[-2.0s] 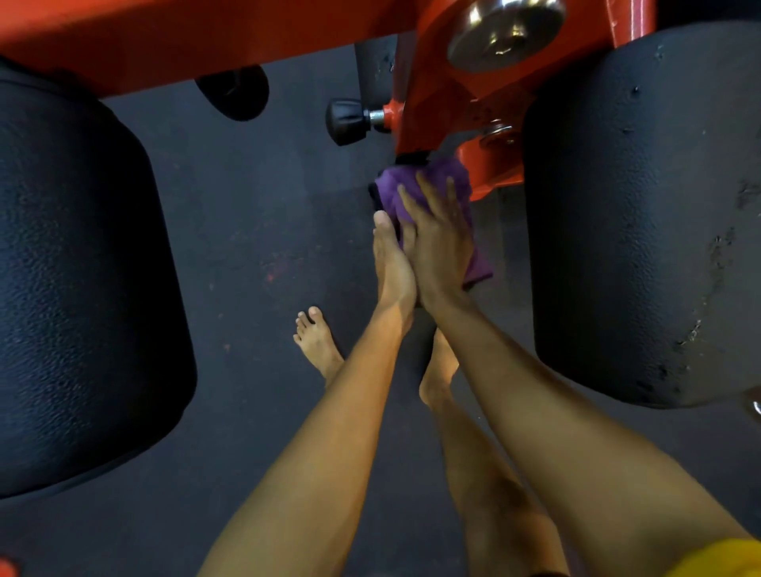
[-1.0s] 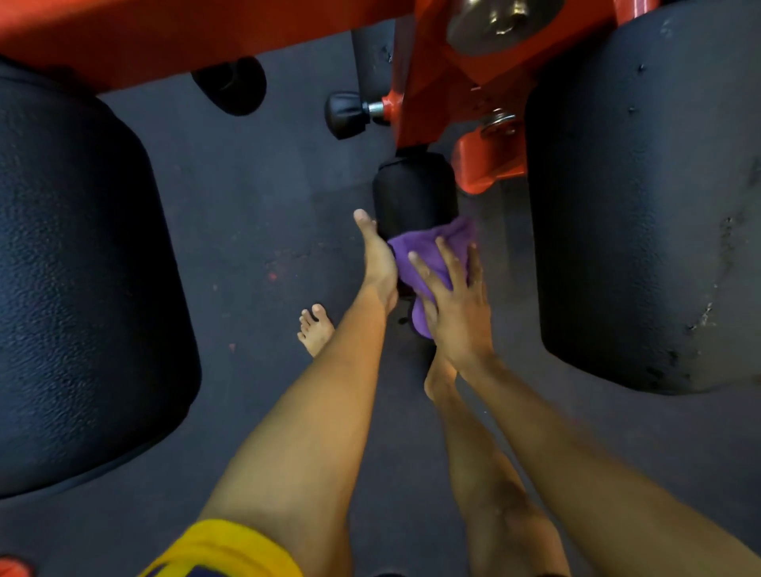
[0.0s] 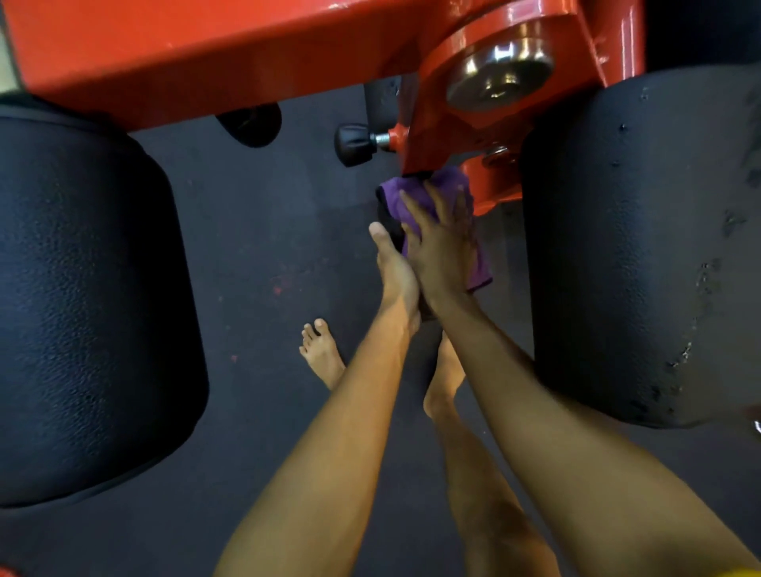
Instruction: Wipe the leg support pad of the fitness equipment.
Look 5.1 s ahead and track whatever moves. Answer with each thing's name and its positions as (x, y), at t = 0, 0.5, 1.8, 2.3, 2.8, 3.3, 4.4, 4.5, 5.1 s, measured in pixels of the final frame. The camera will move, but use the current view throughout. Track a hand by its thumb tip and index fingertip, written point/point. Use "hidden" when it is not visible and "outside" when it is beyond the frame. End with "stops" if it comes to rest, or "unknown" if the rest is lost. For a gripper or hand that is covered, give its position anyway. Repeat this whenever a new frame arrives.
purple cleaning cloth with black trim: (433, 224) (439, 242) (419, 296) (394, 452) outside hidden hidden hidden hidden
left hand: (382, 220)/(406, 230) (383, 217)/(415, 229) (400, 277)/(419, 279) (339, 370)/(368, 350) unknown
right hand: (409, 229)/(405, 197) (410, 248)/(406, 211) (421, 316)/(408, 270) (404, 456)/(418, 315) unknown

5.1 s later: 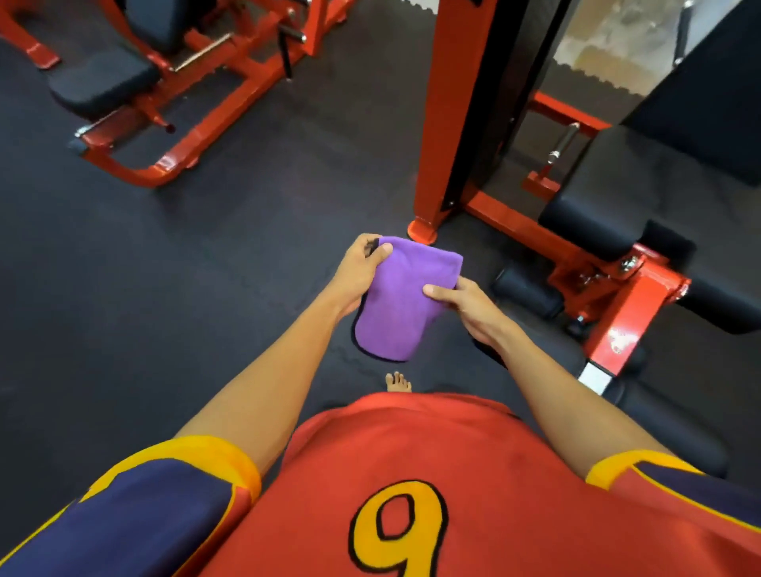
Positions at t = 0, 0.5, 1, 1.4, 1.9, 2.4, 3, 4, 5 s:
purple cleaning cloth with black trim: (402, 297) (438, 260) (482, 294) (517, 334) (525, 339) (550, 358) (552, 363) (523, 337) (557, 366)
left hand: (389, 249)/(389, 247) (429, 245)/(426, 235) (482, 273)/(490, 257) (528, 308)/(536, 302) (548, 309)/(555, 318) (570, 331)/(580, 345) (567, 332)/(578, 345) (566, 333)/(530, 347) (561, 332)/(537, 339)
right hand: (422, 291)/(419, 279) (452, 249)/(472, 245) (499, 310)/(515, 324) (535, 376)/(545, 394) (523, 307)/(547, 341) (566, 351)/(586, 370) (575, 354)/(589, 378) (511, 317)/(539, 335) (555, 343)/(579, 362)

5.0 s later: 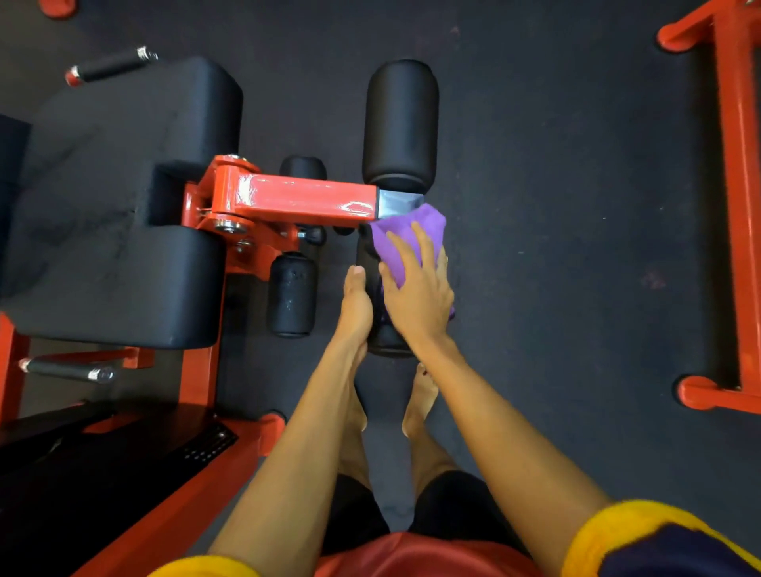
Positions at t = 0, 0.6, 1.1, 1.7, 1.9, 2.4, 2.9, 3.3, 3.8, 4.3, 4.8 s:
purple cleaning cloth with black trim: (411, 256) (426, 302) (425, 317) (404, 298) (403, 329) (410, 315) (418, 256) (405, 321) (419, 260) (421, 261) (430, 320)
left hand: (363, 267)/(369, 279) (352, 252)/(378, 274) (350, 252)/(375, 275) (355, 257)/(381, 274) (357, 256)/(392, 285) (363, 264)/(385, 279) (359, 257)/(384, 268) (352, 261)/(387, 287) (357, 260)/(367, 275) (357, 261)/(366, 272) (352, 267)/(360, 274)
right hand: (385, 270)/(392, 235) (420, 287)/(439, 273) (420, 305)/(445, 295) (383, 320)/(391, 273) (392, 358)/(393, 313) (386, 338)/(393, 293) (392, 245)/(400, 219) (387, 347)/(387, 302) (392, 256)/(406, 228) (410, 253)/(435, 232) (425, 306)/(443, 298)

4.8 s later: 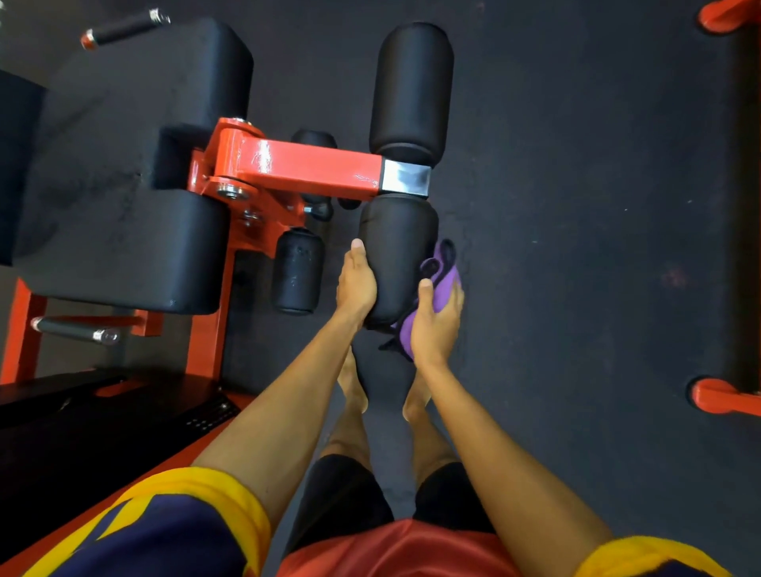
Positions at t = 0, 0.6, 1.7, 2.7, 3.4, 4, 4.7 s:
purple cleaning cloth with black trim: (430, 297) (416, 249) (417, 288) (421, 229) (430, 229) (425, 253) (395, 295)
left hand: (353, 238)/(363, 248) (359, 232)/(393, 255) (360, 247)/(361, 250) (363, 248)/(357, 247) (377, 237)/(360, 247) (364, 232)/(380, 245) (328, 287)/(336, 292)
right hand: (426, 282)/(446, 275) (383, 239)/(395, 203) (399, 282)/(416, 249) (392, 224)/(415, 195) (399, 209)/(417, 186) (395, 236)/(408, 204) (370, 316)/(380, 261)

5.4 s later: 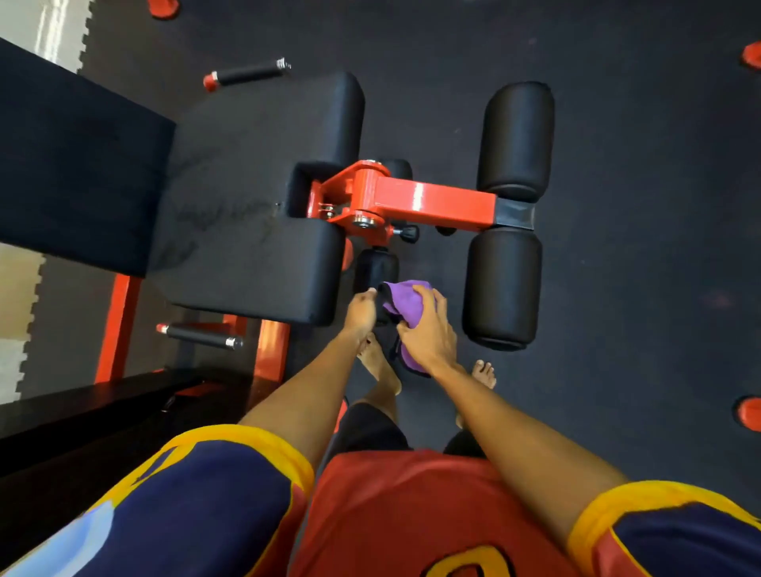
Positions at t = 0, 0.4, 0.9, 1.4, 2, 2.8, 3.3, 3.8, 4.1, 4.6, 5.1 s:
purple cleaning cloth with black trim: (409, 316) (399, 307) (385, 284) (381, 297) (385, 269) (391, 278) (387, 298) (380, 320) (388, 269) (385, 287) (380, 315)
left hand: (372, 293)/(385, 306) (372, 284)/(376, 292) (359, 277)/(361, 282) (352, 268)/(353, 277) (358, 270)/(366, 270) (356, 265)/(367, 270) (356, 270)/(364, 276) (346, 275)/(354, 283) (363, 275)/(358, 280) (361, 266)/(370, 274) (346, 267)/(349, 280)
right hand: (400, 327)/(413, 291) (392, 310)/(406, 285) (374, 278)/(389, 264) (367, 298)/(382, 283) (371, 263)/(386, 252) (380, 270)/(395, 265) (375, 292)/(386, 280) (372, 327)/(376, 308) (378, 265)/(384, 251) (377, 287)/(378, 269) (372, 324)/(374, 305)

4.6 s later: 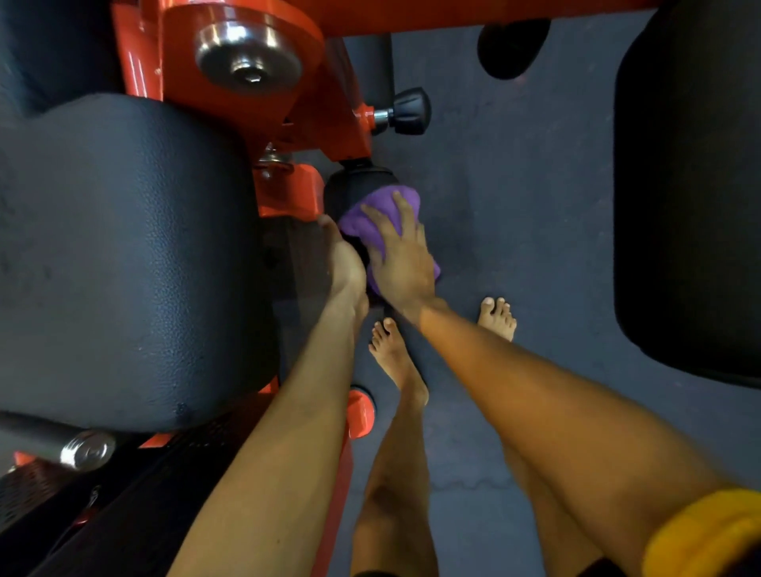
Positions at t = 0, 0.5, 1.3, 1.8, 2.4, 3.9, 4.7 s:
purple cleaning cloth with black trim: (388, 236) (390, 288) (389, 277) (383, 253) (382, 235) (370, 202) (378, 218)
left hand: (329, 209)/(355, 217) (301, 216)/(322, 235) (319, 236)/(337, 244) (310, 230)/(338, 240) (319, 242)/(336, 247) (326, 240)/(338, 236) (329, 225)/(328, 228)
right hand: (371, 240)/(366, 204) (380, 308)/(374, 273) (377, 291)/(370, 259) (372, 276)/(366, 239) (370, 256)/(362, 213) (356, 222)/(370, 182) (366, 246)/(377, 198)

